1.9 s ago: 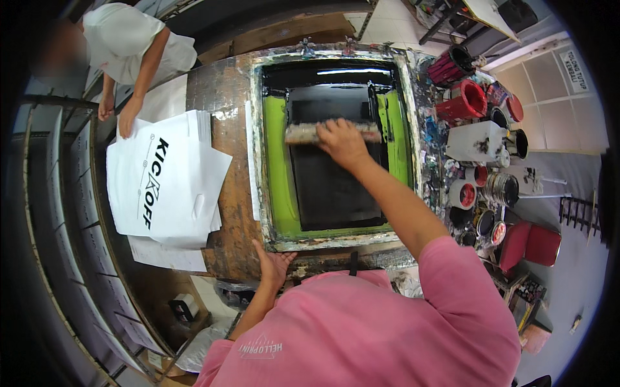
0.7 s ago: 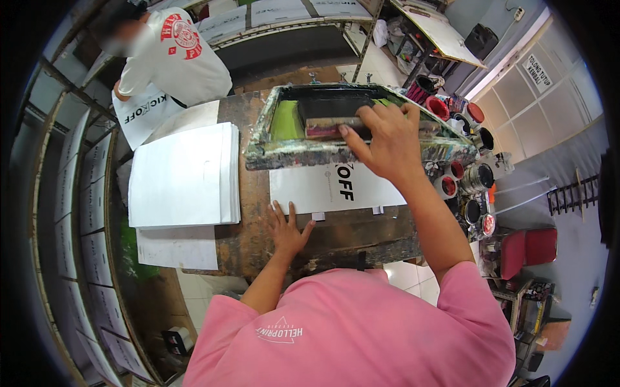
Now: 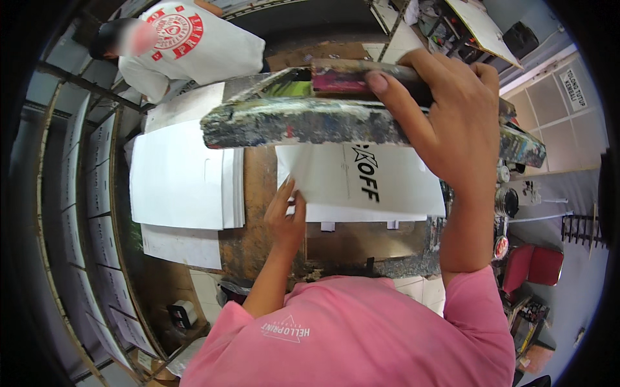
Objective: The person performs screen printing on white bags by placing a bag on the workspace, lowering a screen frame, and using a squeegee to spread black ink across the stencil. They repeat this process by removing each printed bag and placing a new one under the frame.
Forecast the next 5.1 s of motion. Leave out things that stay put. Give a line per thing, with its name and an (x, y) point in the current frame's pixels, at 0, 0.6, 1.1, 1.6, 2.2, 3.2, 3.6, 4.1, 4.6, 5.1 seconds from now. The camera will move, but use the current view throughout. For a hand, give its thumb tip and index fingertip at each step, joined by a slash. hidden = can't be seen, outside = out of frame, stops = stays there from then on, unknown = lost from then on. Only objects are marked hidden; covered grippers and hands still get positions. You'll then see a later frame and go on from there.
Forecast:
wooden squeegee: (392, 81) (389, 121) (371, 178) (355, 113) (356, 175) (382, 177) (391, 133) (394, 72) (390, 99) (368, 201)
screen printing frame: (368, 106) (366, 120) (359, 151) (357, 163) (357, 163) (378, 168) (386, 146) (376, 103) (376, 112) (352, 172)
white bag: (360, 176) (209, 168) (194, 180) (194, 180) (194, 180) (194, 180) (194, 180) (194, 180) hidden hidden
white bag: hidden (347, 218) (347, 218) (347, 218) (347, 218) (347, 218) (355, 184) (353, 174) (226, 172) (195, 175)
left hand: (296, 191)/(288, 176) (150, 199)/(136, 186) (282, 246)/(291, 201) (271, 238)/(299, 240) (273, 240)/(297, 243) (311, 228)/(296, 199) (330, 232)/(301, 206) (282, 199)/(275, 182) (158, 192)/(145, 175) (257, 243)/(291, 209)
right hand: (378, 81)/(414, 75) (384, 116)/(414, 108) (375, 187)/(390, 146) (352, 120)/(344, 108) (344, 185)/(346, 168) (367, 182)/(391, 168) (371, 135)/(399, 116) (377, 70)/(408, 66) (389, 96)/(422, 94) (369, 210)/(375, 175)

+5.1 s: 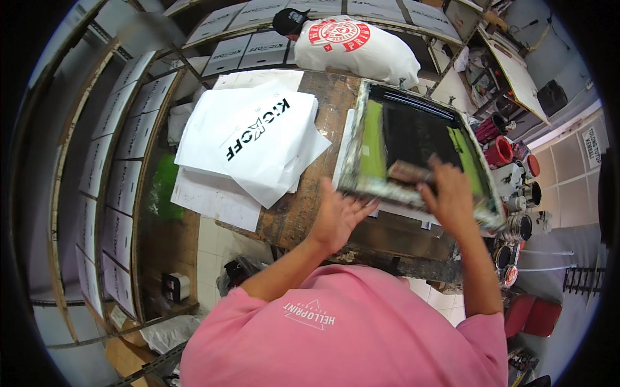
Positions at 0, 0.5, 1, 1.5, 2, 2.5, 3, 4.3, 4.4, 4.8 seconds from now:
wooden squeegee: (424, 179) (397, 220) (407, 138) (410, 215) (452, 138) (464, 92) (468, 74) (463, 108) (461, 109) (457, 111)
screen printing frame: (418, 150) (409, 166) (410, 163) (410, 163) (440, 139) (442, 116) (442, 101) (454, 124) (453, 125) (449, 124)
white bag: (403, 176) (403, 176) (403, 176) (403, 176) (403, 176) (405, 172) (362, 147) (281, 150) stops
left hand: (333, 185)/(358, 176) (316, 207)/(330, 221) (313, 215)/(320, 231) (317, 210)/(334, 217) (365, 196)/(351, 170) (377, 192)/(362, 171) (287, 140)/(281, 118) outside outside outside
right hand: (424, 187)/(433, 159) (384, 229)/(388, 212) (396, 142)/(400, 131) (396, 219)/(402, 210) (442, 137)/(457, 132) (452, 85)/(470, 93) (459, 68)/(474, 75) (452, 102)/(467, 102) (451, 103)/(465, 103) (448, 104)/(462, 106)

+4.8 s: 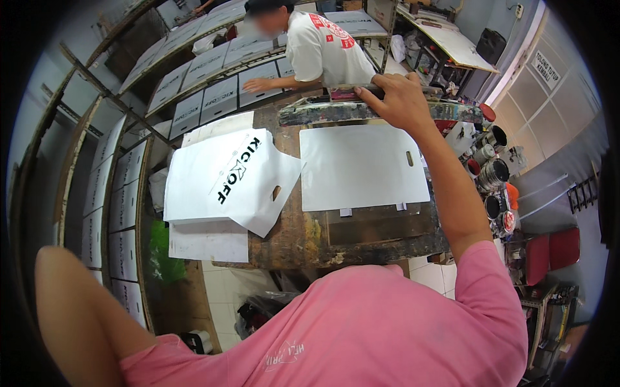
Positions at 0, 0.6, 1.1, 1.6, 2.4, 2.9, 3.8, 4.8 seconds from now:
wooden squeegee: (373, 94) (378, 96) (384, 171) (359, 123) (373, 203) (380, 206) (377, 95) (377, 115)
screen printing frame: (378, 108) (379, 111) (379, 148) (365, 165) (365, 165) (371, 160) (376, 118) (373, 119)
white bag: (363, 167) (363, 167) hidden hidden hidden hidden (366, 164) (233, 175)
left hand: outside outside/(295, 375) (276, 194)/(315, 189) (297, 231)/(319, 247) (298, 231)/(319, 245) (297, 220)/(323, 224) (336, 175)/(332, 164) (236, 156)/(220, 148)
right hand: (360, 92)/(378, 88) (360, 93)/(379, 89) (373, 180)/(374, 160) (352, 128)/(349, 120) (364, 213)/(362, 196) (367, 216)/(373, 204) (365, 96)/(382, 94) (379, 116)/(384, 94)

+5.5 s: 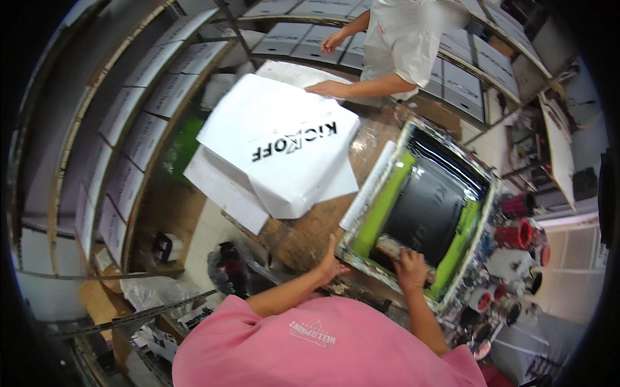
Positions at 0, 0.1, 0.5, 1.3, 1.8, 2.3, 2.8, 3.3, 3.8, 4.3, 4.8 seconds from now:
wooden squeegee: (405, 259) (416, 241) (442, 184) (455, 261) (504, 214) (522, 184) (506, 209) (454, 246) (452, 182) (428, 224) (403, 269)
screen printing frame: (424, 215) (421, 206) (416, 223) (460, 229) (484, 215) (492, 190) (480, 196) (447, 210) (421, 217) stops
white bag: (406, 248) (406, 248) (406, 248) (406, 248) (414, 233) (424, 226) (303, 153) (282, 127) stops
left hand: (331, 236)/(341, 245) (330, 237)/(336, 249) (328, 239)/(332, 246) (341, 237)/(364, 219) (372, 262)/(363, 228) (364, 205)/(367, 186) (235, 139)/(230, 114) (376, 251)/(392, 227) (336, 244)/(335, 256) (332, 244)/(341, 256) (335, 237)/(348, 250)
right hand: (397, 265)/(403, 250) (407, 246)/(414, 231) (434, 184)/(440, 176) (443, 256)/(459, 250) (500, 206)/(510, 209) (521, 177)/(529, 181) (506, 207)/(515, 213) (451, 252)/(478, 224) (445, 180)/(447, 168) (418, 226)/(425, 211) (389, 270)/(400, 264)

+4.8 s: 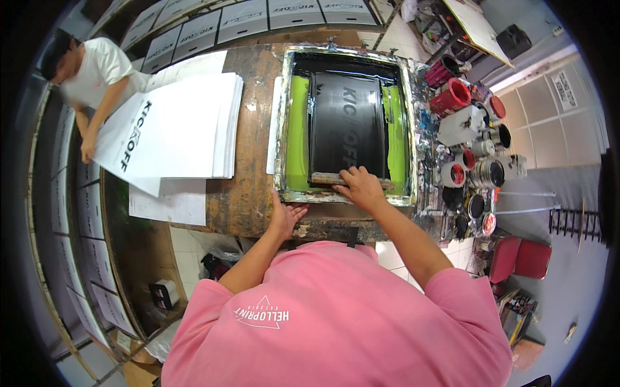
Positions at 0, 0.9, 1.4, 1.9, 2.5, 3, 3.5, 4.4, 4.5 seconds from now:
wooden squeegee: (352, 181) (374, 81) (375, 38) (373, 58) (368, 75) (353, 185) (345, 140) (363, 174) (364, 166)
screen printing frame: (347, 126) (362, 93) (359, 78) (361, 74) (351, 77) (345, 123) (344, 127) (356, 120) (356, 119)
white bag: hidden (342, 149) (351, 125) (226, 148) (181, 149) (181, 138) stops
left hand: (270, 188)/(294, 195) (312, 192)/(289, 165) (303, 141)/(299, 125) (155, 159)/(144, 141) (129, 170)/(110, 170) (262, 187)/(283, 195) (262, 190)/(279, 208) (246, 188)/(278, 181) (240, 187)/(275, 176)
right hand: (339, 189)/(346, 178) (362, 82)/(385, 78) (363, 35)/(387, 38) (372, 54)/(393, 57) (361, 72)/(377, 64) (342, 193)/(344, 179) (333, 151)/(333, 133) (345, 183)/(354, 167) (346, 175)/(357, 158)

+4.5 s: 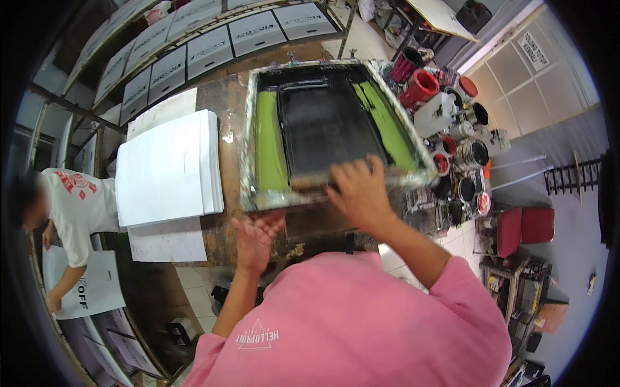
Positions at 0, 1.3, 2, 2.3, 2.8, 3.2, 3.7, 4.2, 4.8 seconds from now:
wooden squeegee: (344, 178) (326, 52) (335, 127) (330, 133) (317, 108) (332, 183) (340, 198) (327, 106) (315, 37)
screen printing frame: (329, 134) (325, 85) (328, 111) (324, 140) (324, 142) (324, 142) (327, 138) (332, 107) (319, 80)
white bag: hidden (263, 166) (172, 175) stops
white bag: hidden (314, 178) (314, 178) (314, 178) (314, 178) (314, 178) (314, 178) (314, 178) (311, 123)
left hand: (230, 219)/(263, 202) (185, 193)/(173, 177) (234, 197)/(245, 171) (250, 217)/(278, 218) (252, 223)/(282, 229) (252, 219)/(280, 226) (251, 215)/(281, 213) (301, 206)/(276, 184) (263, 167)/(253, 150)
right hand: (328, 189)/(335, 172) (315, 53)/(338, 47) (331, 139)/(332, 110) (326, 141)/(317, 128) (305, 118)/(305, 106) (322, 197)/(319, 176) (327, 208)/(332, 194) (314, 111)/(336, 99) (305, 36)/(330, 29)

